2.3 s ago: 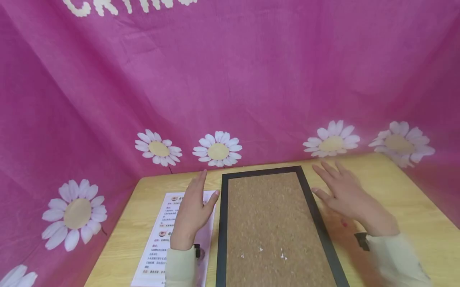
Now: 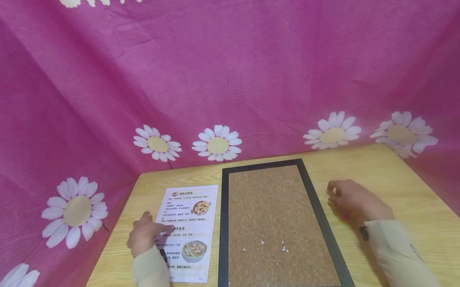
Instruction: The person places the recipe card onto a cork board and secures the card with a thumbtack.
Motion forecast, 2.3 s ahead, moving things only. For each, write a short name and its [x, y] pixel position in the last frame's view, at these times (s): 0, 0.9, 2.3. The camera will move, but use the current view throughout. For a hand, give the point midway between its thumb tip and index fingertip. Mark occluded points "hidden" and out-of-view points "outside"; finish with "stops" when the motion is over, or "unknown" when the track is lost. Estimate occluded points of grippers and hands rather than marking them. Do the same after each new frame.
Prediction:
laminated recipe card: [181, 231] [188, 229] [168, 194]
left hand: [166, 216] [174, 222] [138, 192]
right hand: [327, 196] [336, 201] [339, 202]

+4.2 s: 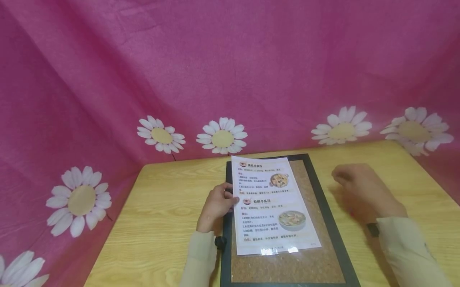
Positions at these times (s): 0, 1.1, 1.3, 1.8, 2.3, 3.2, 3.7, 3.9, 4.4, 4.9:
laminated recipe card: [270, 202] [277, 211] stops
left hand: [239, 191] [244, 201] [244, 202] [243, 206] stops
right hand: [334, 181] [298, 159] stops

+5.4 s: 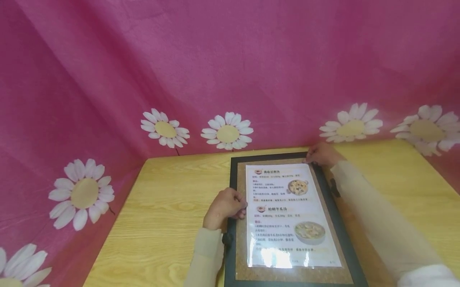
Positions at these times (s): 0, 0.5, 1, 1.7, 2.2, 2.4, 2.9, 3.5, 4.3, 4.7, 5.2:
left hand: [248, 202] [248, 204] [249, 203] [247, 191] [255, 194] stops
right hand: [306, 161] [305, 161] [313, 171] [356, 191] [361, 202] [360, 202] [365, 204] [370, 196] [365, 198] [364, 193] [353, 180]

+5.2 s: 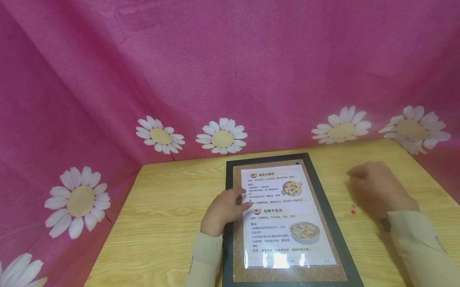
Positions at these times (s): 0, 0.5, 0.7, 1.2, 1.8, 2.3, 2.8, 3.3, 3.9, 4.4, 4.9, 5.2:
yellowish thumbtack: [348, 174] hidden hidden hidden [251, 166] [244, 170] [245, 170] [245, 169] hidden hidden [246, 168] [246, 169]
right hand: [345, 180] [342, 175] [339, 178] [294, 177] [255, 165] [246, 167] stops

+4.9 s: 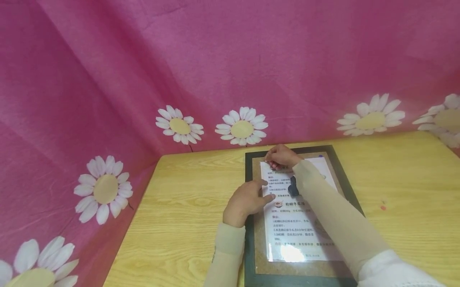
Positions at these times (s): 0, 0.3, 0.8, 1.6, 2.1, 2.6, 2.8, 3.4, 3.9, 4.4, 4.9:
right hand: [268, 159] [268, 160] [269, 161] [270, 160] [270, 160] [271, 160] [271, 160] [287, 159] [359, 174] [379, 194] [383, 203]

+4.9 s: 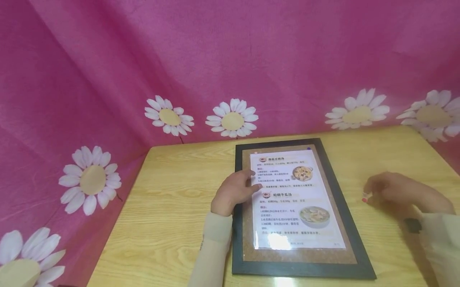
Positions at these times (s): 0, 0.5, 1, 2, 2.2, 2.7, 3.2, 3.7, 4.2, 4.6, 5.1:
right hand: [364, 193] [358, 191] [362, 194] [349, 193] [341, 206] [338, 237] [336, 246] stops

